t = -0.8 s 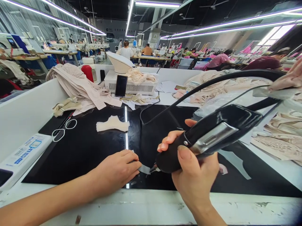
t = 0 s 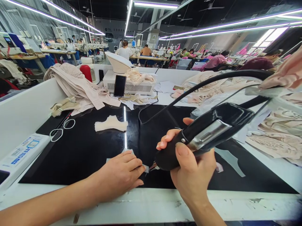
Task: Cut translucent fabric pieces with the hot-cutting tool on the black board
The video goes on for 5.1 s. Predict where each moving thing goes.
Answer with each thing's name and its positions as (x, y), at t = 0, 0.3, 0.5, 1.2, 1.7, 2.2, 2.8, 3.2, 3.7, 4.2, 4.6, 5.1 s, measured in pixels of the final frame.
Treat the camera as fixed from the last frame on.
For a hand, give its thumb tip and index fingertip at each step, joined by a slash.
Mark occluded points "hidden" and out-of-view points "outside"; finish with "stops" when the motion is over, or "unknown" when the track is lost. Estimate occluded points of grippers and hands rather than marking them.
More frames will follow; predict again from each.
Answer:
black hot-cutting tool: (205, 135) (210, 132) (208, 132) (209, 137) (180, 125) (144, 116) (139, 117) (140, 119) (155, 116) (165, 116) (159, 114) (154, 116)
translucent gray fabric piece: (130, 157) (130, 157) (130, 157) (131, 157) (129, 158) (127, 159) (123, 160) (123, 160) (126, 160) (129, 160) stops
left hand: (144, 182)/(145, 170) (144, 182)/(146, 169) (145, 182)/(146, 169) (144, 182)/(146, 170) (108, 166)/(114, 154) (112, 163)/(112, 160) (106, 152)/(110, 152) (105, 151)/(110, 152) (107, 162)/(115, 167) (118, 171)/(129, 154) (120, 177)/(129, 154) (121, 181)/(130, 153)
right hand: (174, 137)/(184, 121) (179, 134)/(190, 118) (178, 135)/(189, 119) (177, 139)/(188, 123) (148, 134)/(163, 114) (120, 126)/(134, 110) (116, 127)/(129, 112) (115, 129)/(129, 113) (128, 124)/(143, 110) (140, 122)/(153, 110) (133, 121)/(147, 109) (132, 123)/(145, 110)

